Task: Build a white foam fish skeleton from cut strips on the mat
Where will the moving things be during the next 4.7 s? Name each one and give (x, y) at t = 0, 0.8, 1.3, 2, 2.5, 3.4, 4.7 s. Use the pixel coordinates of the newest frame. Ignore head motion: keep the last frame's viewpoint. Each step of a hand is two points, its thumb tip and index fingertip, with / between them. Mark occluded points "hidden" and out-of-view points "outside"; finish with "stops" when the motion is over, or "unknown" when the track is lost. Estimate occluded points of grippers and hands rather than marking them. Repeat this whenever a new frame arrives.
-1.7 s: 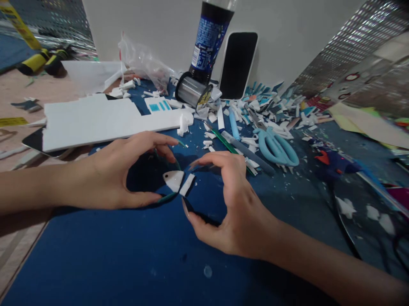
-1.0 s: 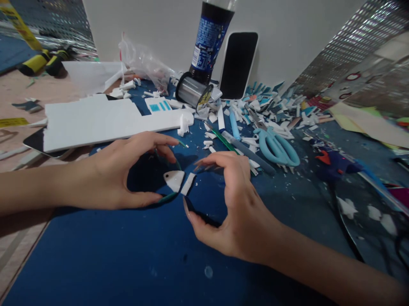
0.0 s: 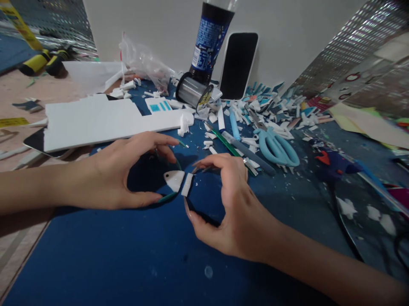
notched white foam sheet: (109, 122) (109, 122) (109, 122) (109, 122) (109, 122) (111, 118) (109, 105)
left hand: (162, 195)/(178, 144) (161, 193)/(178, 145) (162, 193)/(178, 145) (161, 193)/(178, 145) (161, 187)/(178, 145) (156, 135)/(145, 98) (158, 137)/(142, 72)
right hand: (195, 201)/(197, 167) (196, 200)/(198, 167) (194, 201)/(198, 168) (196, 201)/(200, 168) (194, 201)/(200, 166) (235, 148)/(234, 145) (174, 77)/(195, 101)

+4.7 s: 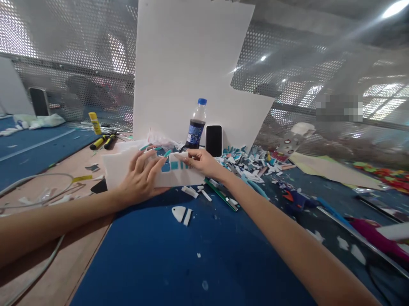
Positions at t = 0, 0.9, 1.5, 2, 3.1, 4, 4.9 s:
notched white foam sheet: (148, 169) (152, 171) (153, 172) (153, 172) (153, 172) (149, 167) (135, 173)
short white foam strip: hidden (188, 160) (187, 159) (189, 161) (184, 160) (208, 146) (163, 180)
left hand: (167, 184)/(166, 158) (167, 187)/(168, 161) (169, 187)/(168, 160) (169, 188)/(168, 161) (169, 187)/(169, 161) (168, 180)/(165, 152) (159, 175)/(156, 184)
right hand: (178, 158)/(188, 165) (184, 161)/(190, 168) (187, 160)/(193, 168) (189, 159)/(190, 167) (181, 170)/(187, 171) (205, 141)/(203, 151) (157, 188)/(165, 190)

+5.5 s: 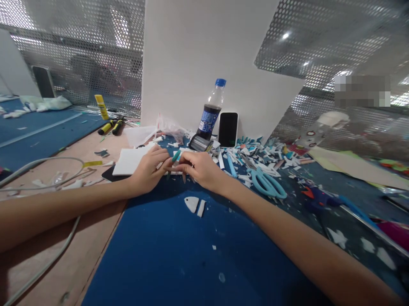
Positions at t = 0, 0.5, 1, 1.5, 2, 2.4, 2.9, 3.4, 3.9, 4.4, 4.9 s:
short white foam strip: (185, 158) (192, 149) (187, 150) (182, 156) (187, 160) (185, 162) (185, 161) (182, 159) stops
left hand: (173, 157)/(164, 170) (171, 156)/(170, 165) (174, 165)/(171, 136) (176, 171)/(169, 145) (179, 171)/(182, 158) (178, 171)/(186, 154) (176, 168)/(185, 158) (177, 168)/(184, 153) (175, 167)/(180, 149) (176, 168)/(181, 148) (175, 169)/(184, 150)
right hand: (174, 165)/(181, 170) (189, 139)/(186, 151) (184, 141)/(185, 153) (174, 148)/(182, 158) (184, 154)/(190, 159) (182, 152)/(190, 162) (183, 148)/(192, 162) (178, 154)/(187, 162) (177, 156)/(186, 165) (179, 155)/(189, 165) (177, 156)/(187, 169)

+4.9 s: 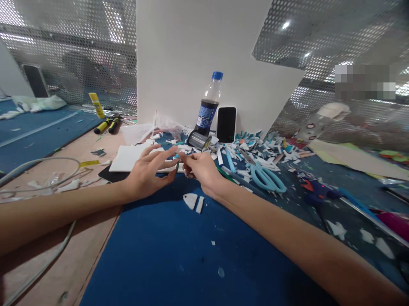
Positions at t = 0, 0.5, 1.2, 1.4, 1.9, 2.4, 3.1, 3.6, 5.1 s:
short white foam strip: (179, 157) (178, 159) (177, 153) (179, 154) (179, 156) (178, 154) (173, 164) (173, 165) (171, 160)
left hand: (173, 166)/(181, 147) (170, 169)/(176, 145) (170, 162)/(169, 140) (172, 166)/(173, 140) (172, 164)/(175, 139) (169, 161)/(171, 145) (169, 163)/(168, 171) (158, 148)/(157, 157) (176, 173)/(178, 153)
right hand: (174, 153)/(185, 166) (170, 154)/(182, 167) (173, 149)/(183, 164) (178, 145)/(186, 160) (176, 147)/(188, 160) (176, 147)/(185, 161) (169, 167)/(180, 170) (168, 158)/(180, 169) (165, 154)/(179, 163)

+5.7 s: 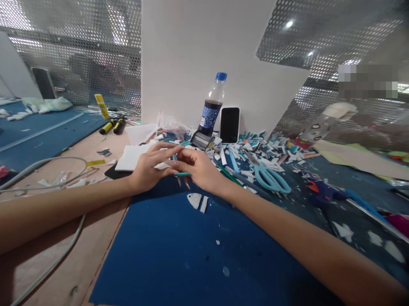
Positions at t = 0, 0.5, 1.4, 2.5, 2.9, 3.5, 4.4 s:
short white foam strip: (177, 160) (189, 163) (198, 159) (205, 165) stops
blue hot glue gun: (322, 190) (322, 190) (326, 194) (264, 160) (258, 164) stops
left hand: (177, 171)/(184, 149) (189, 170)/(196, 155) (202, 165)/(201, 149) (205, 172)/(207, 157) (205, 174)/(207, 159) stops
right hand: (168, 161)/(182, 167) (188, 149)/(189, 171) (318, 192)/(327, 194) (248, 169)/(260, 167) (248, 174)/(258, 173) (245, 176)/(253, 178) (251, 176)/(253, 175)

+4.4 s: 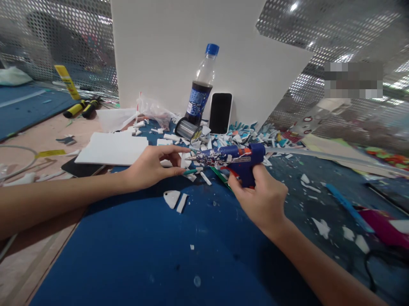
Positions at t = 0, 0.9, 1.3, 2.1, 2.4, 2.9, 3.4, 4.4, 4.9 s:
short white foam strip: (185, 160) (185, 159) (185, 159) (178, 153) (179, 154) (181, 158) (186, 162) (184, 163) (195, 176)
blue hot glue gun: (242, 158) (241, 158) (241, 158) (317, 150) (352, 149) outside (326, 195) (340, 197) (340, 197)
left hand: (185, 170)/(190, 152) (185, 169)/(190, 151) (183, 168)/(189, 151) (181, 160)/(183, 141) (184, 161)/(184, 145) (184, 166)/(185, 148) (184, 168)/(188, 151) (183, 176)/(197, 155) (173, 172)/(182, 154)
right hand: (236, 172)/(238, 171) (237, 171)/(244, 182) (237, 171)/(243, 180) (288, 147)/(300, 154) (312, 150)/(337, 158) (349, 144)/(392, 160) (294, 181)/(302, 184) (188, 147)/(190, 166) (196, 166)/(203, 181)

